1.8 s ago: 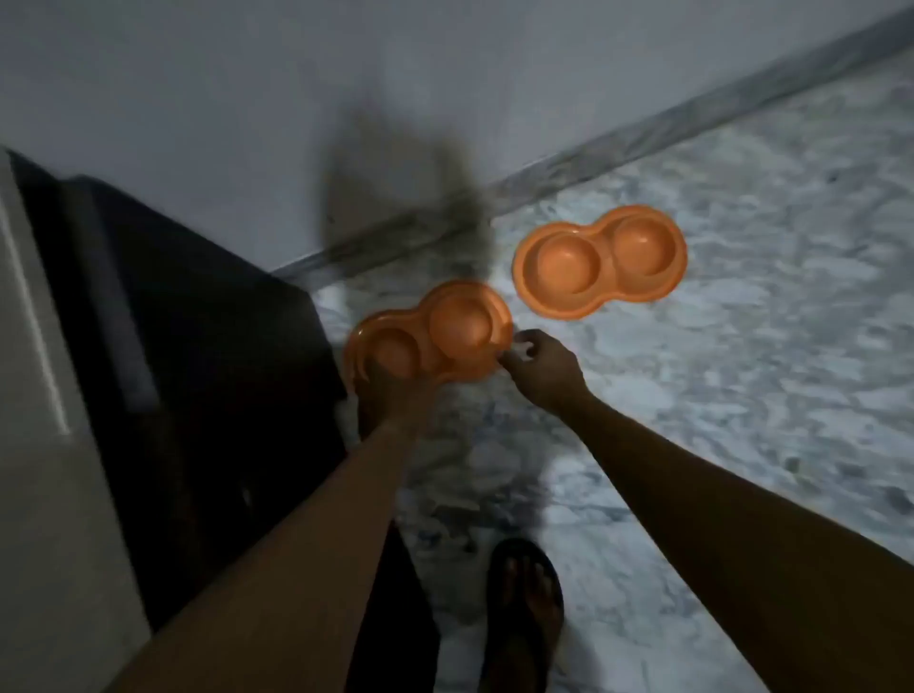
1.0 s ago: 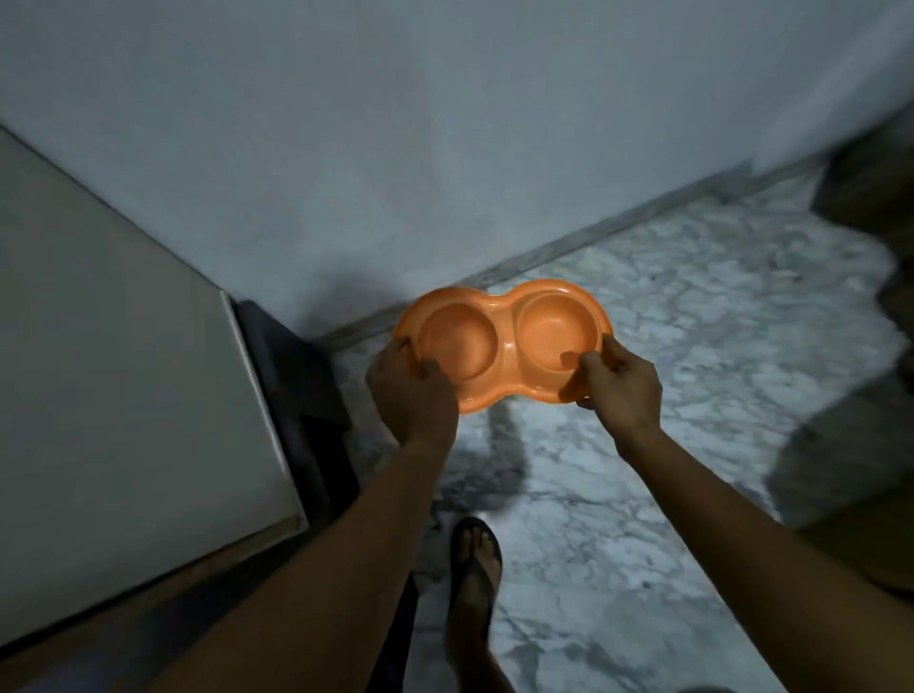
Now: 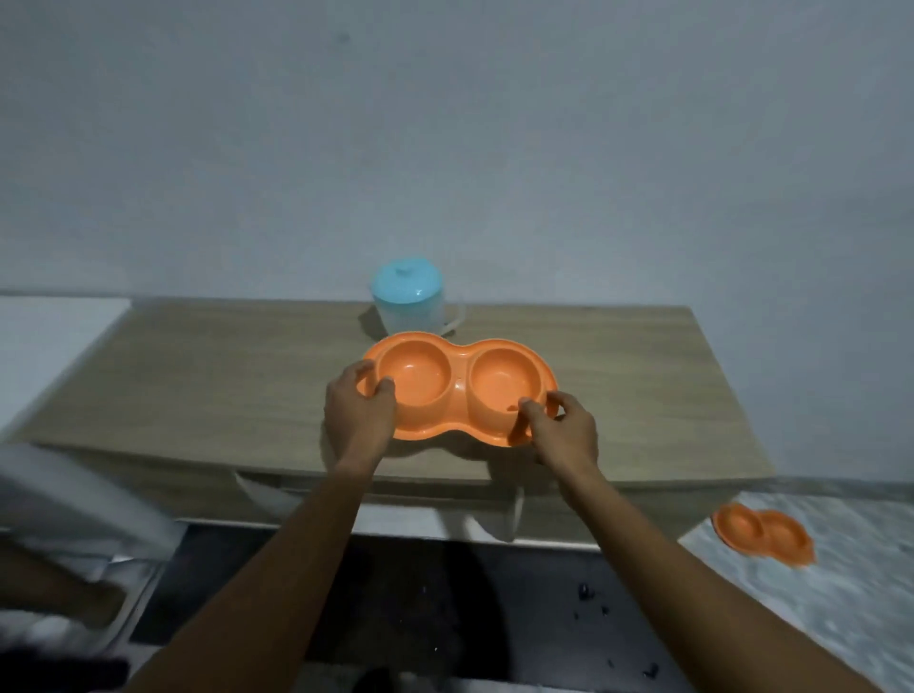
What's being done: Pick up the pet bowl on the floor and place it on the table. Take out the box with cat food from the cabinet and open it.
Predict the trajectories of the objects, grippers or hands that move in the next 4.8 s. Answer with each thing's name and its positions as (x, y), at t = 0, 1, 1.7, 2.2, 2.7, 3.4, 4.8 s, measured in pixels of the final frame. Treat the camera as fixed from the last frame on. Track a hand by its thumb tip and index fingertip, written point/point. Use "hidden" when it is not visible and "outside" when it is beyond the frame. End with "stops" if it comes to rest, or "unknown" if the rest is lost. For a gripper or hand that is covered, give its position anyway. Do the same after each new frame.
orange double pet bowl: (458, 387) (322, 388) (328, 394) stops
clear plastic cat food box: hidden hidden (302, 480) (323, 472) (253, 545) (158, 394) (182, 370)
clear box lid with blue seal: hidden hidden (303, 468) (323, 454) (259, 525) (168, 385) (197, 364)
left hand: (387, 377)/(374, 360) (244, 395)/(241, 385) (284, 497)/(274, 481) (293, 475)/(295, 481) (226, 542)/(230, 524) (119, 392)/(135, 381) (203, 342)/(189, 359)
right hand: (521, 392)/(540, 388) (342, 408)/(369, 407) (330, 495)/(344, 484) (347, 479)/(357, 466) (293, 555)/(299, 541) (192, 402)/(205, 400) (174, 380)/(179, 398)

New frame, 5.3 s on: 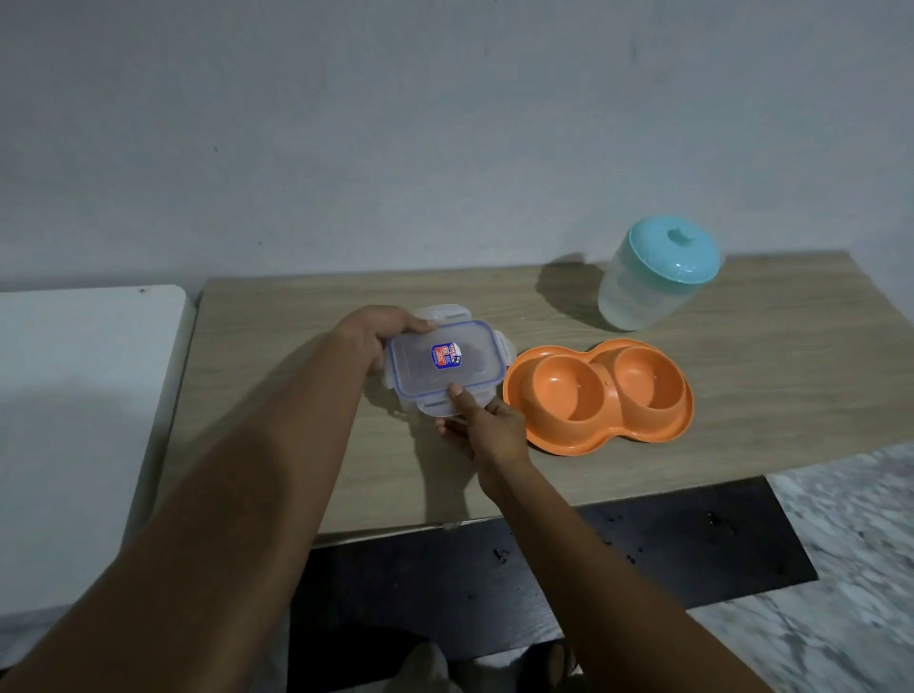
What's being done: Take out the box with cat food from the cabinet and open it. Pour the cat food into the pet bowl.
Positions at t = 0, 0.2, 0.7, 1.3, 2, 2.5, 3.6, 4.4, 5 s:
clear plastic cat food box: (447, 369) (448, 363) (453, 361) (453, 361) (453, 340) (616, 342) (652, 342) stops
clear box lid with blue seal: (446, 359) (448, 353) (459, 401) (459, 445) (445, 451) stops
left hand: (439, 336)/(439, 344) (447, 326)/(427, 331) (455, 404)/(449, 386) (462, 495)/(458, 475) (408, 356)/(413, 352) (546, 373)/(533, 360) (580, 451)/(530, 365) stops
right hand: (451, 389)/(449, 394) (448, 380)/(445, 391) (486, 414)/(476, 422) (491, 455)/(519, 469) (522, 351)/(525, 355) (666, 353)/(647, 348) (672, 359)/(693, 294) (674, 365)/(690, 301) (680, 360)/(695, 298)

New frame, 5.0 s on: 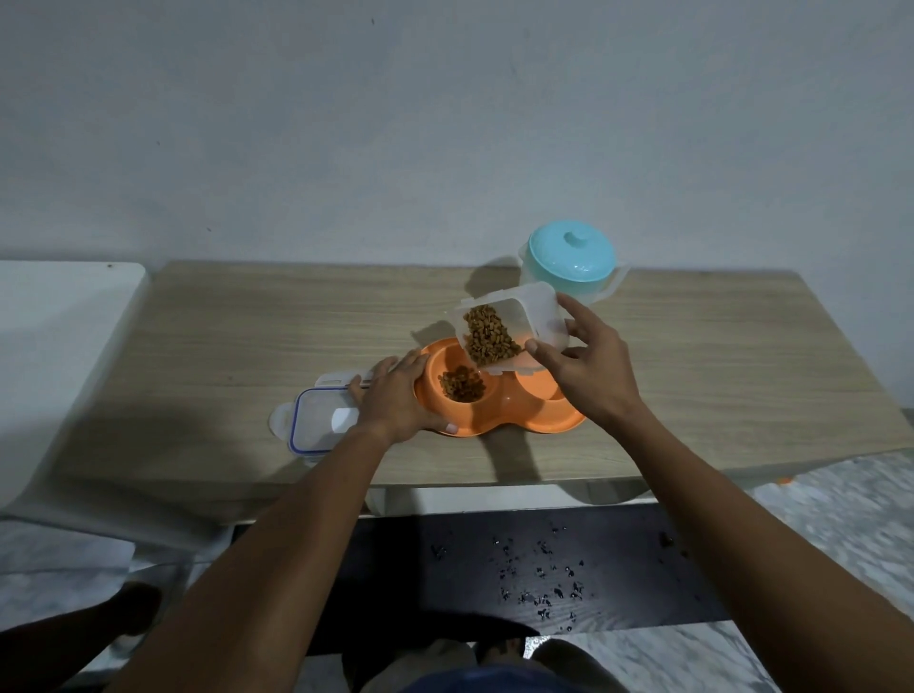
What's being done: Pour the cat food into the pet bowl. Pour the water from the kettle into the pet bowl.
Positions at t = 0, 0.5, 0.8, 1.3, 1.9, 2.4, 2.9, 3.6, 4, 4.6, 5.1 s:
clear plastic cat food box: (510, 327) (514, 323) (476, 301) (446, 284) (442, 282) stops
clear water pitcher with blue lid: (568, 267) (568, 267) (568, 267) (568, 267) (568, 267) (568, 267) (566, 275) (647, 291) (672, 357) (681, 373) (680, 367)
left hand: (458, 428)/(425, 348) (459, 431)/(428, 350) (461, 428)/(430, 347) (458, 429)/(428, 349) (457, 426)/(425, 347) (489, 417)/(448, 339) (508, 418)/(464, 335) (526, 413)/(482, 339) (524, 409)/(490, 333) (524, 416)/(509, 341) (524, 415)/(510, 342)
right hand: (525, 341)/(553, 288) (550, 329)/(564, 307) (515, 304)/(507, 306) (474, 276)/(470, 285) (476, 278)/(470, 285) (611, 258)/(612, 244) (605, 240)/(593, 275) (702, 253)/(691, 286) (721, 314)/(714, 363) (688, 327)/(716, 371) (678, 323)/(718, 364)

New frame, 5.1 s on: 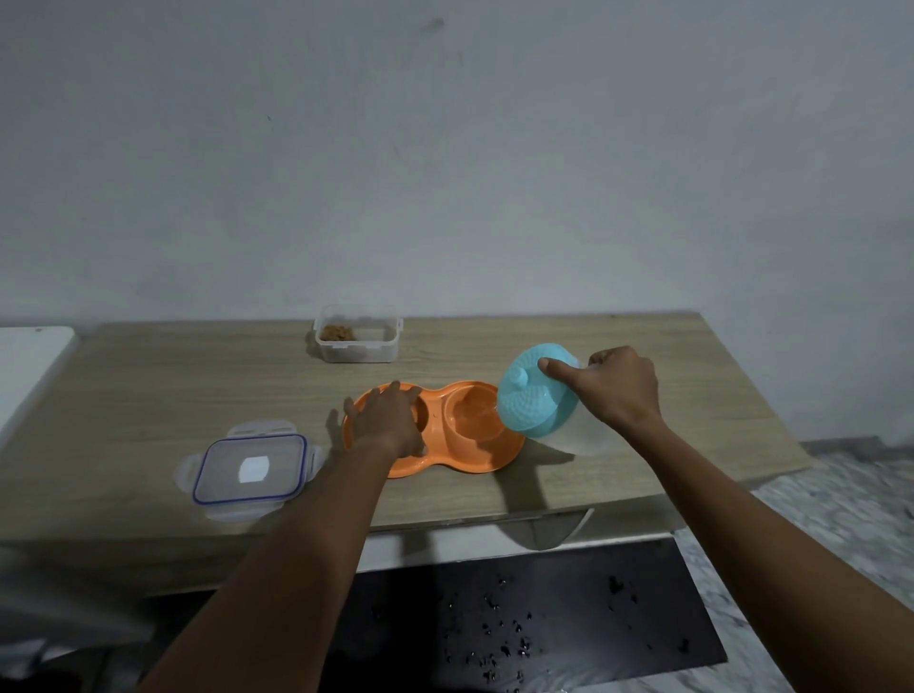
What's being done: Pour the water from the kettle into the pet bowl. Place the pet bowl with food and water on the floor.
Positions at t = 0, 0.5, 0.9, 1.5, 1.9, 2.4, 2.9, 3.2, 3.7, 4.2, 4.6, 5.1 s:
orange double pet bowl: (436, 429) (436, 429) (436, 429) (436, 429) (436, 429) (436, 429) (436, 429) (436, 429) (436, 429) (436, 429) (438, 429) (478, 425)
clear water pitcher with blue lid: (557, 399) (565, 392) (565, 383) (568, 377) (563, 378) (562, 378) (566, 382) (561, 367) (483, 313) (455, 312) stops
left hand: (427, 454)/(417, 384) (429, 452)/(419, 384) (429, 453)/(419, 384) (428, 451)/(419, 383) (429, 451)/(420, 383) (429, 452)/(419, 382) (429, 452)/(421, 382) (431, 453)/(422, 381) (428, 454)/(421, 384) (428, 419)/(391, 377) (369, 416)/(359, 413) (415, 409)/(403, 399)
right hand: (545, 358)/(590, 394) (551, 351)/(597, 385) (551, 342)/(596, 375) (553, 337)/(599, 370) (551, 336)/(595, 370) (552, 334)/(594, 369) (563, 340)/(600, 376) (576, 324)/(620, 356) (506, 285)/(526, 313) (512, 319)/(514, 338) (509, 415)/(503, 427) (561, 418)/(569, 418)

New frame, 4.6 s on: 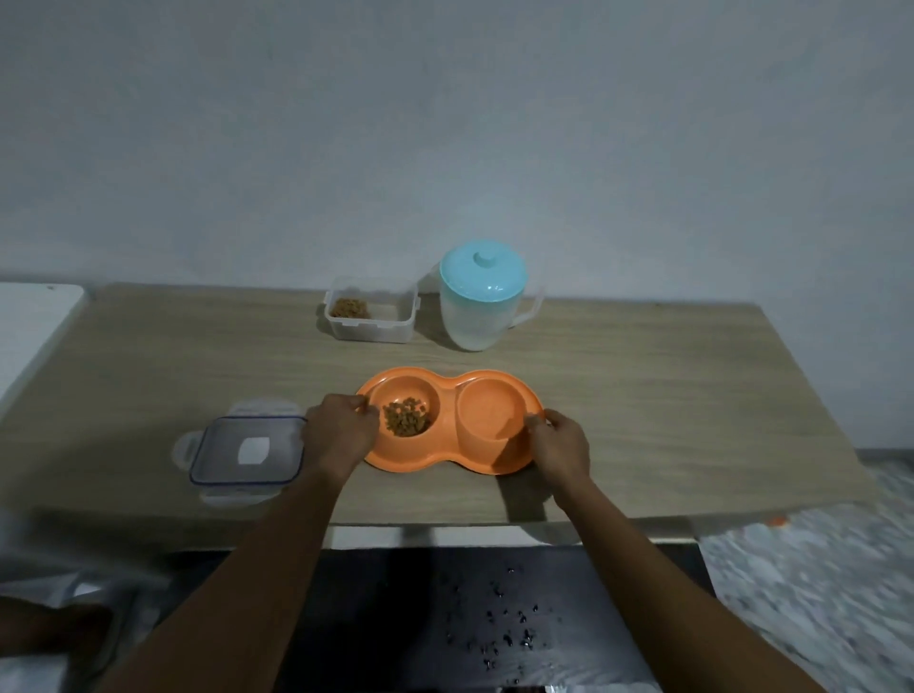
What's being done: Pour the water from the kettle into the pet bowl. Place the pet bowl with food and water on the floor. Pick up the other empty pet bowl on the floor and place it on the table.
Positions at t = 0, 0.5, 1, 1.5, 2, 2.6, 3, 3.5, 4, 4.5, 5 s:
orange double pet bowl: (451, 420) (499, 426) (875, 497) outside (905, 478) (682, 499) (670, 502) stops
orange double pet bowl: (777, 522) (777, 522) (777, 522) (777, 522) (777, 522) (777, 522) (777, 522) (777, 522) (790, 498) (875, 496) outside
left hand: (375, 405)/(366, 400) (422, 406)/(411, 392) (826, 486)/(774, 457) outside (867, 464)/(849, 462) (656, 498)/(645, 488) (642, 503)/(635, 496) (732, 497)/(715, 483) (728, 501)/(716, 485) (808, 500)/(784, 494) outside
right hand: (530, 415)/(522, 427) (590, 426)/(598, 424) outside outside outside (716, 499)/(715, 498) (703, 500)/(704, 500) (753, 497)/(754, 498) (784, 513)/(783, 517) (876, 515)/(875, 514) outside

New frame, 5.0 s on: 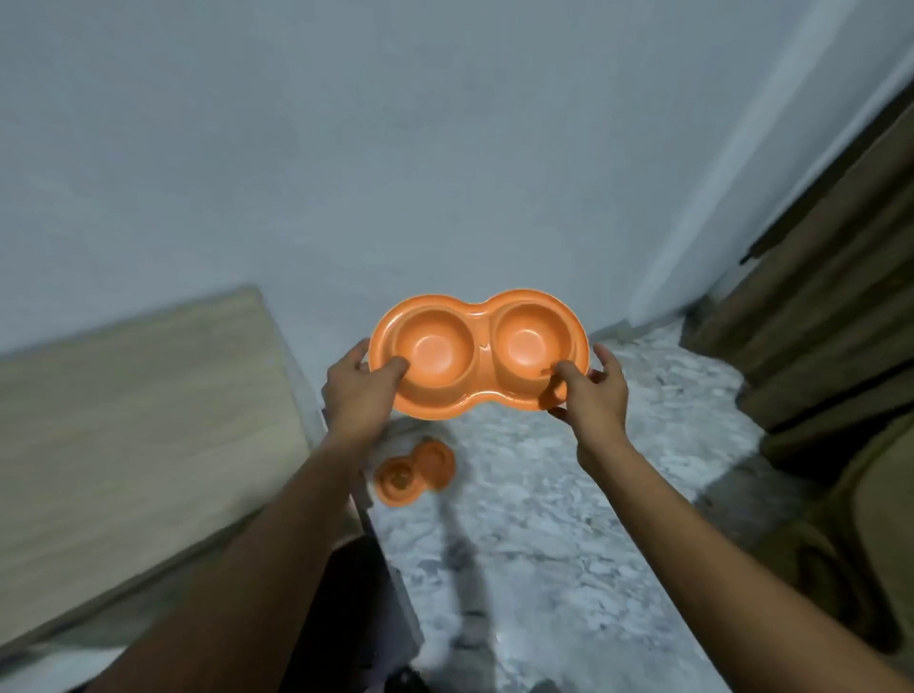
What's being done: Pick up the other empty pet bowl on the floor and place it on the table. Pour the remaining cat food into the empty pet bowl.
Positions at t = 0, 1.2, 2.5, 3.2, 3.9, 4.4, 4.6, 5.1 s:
orange double pet bowl: (480, 353) outside outside stops
left hand: (402, 360)/(402, 348) outside outside outside outside outside outside outside
right hand: (554, 367)/(591, 346) outside outside outside outside outside outside outside

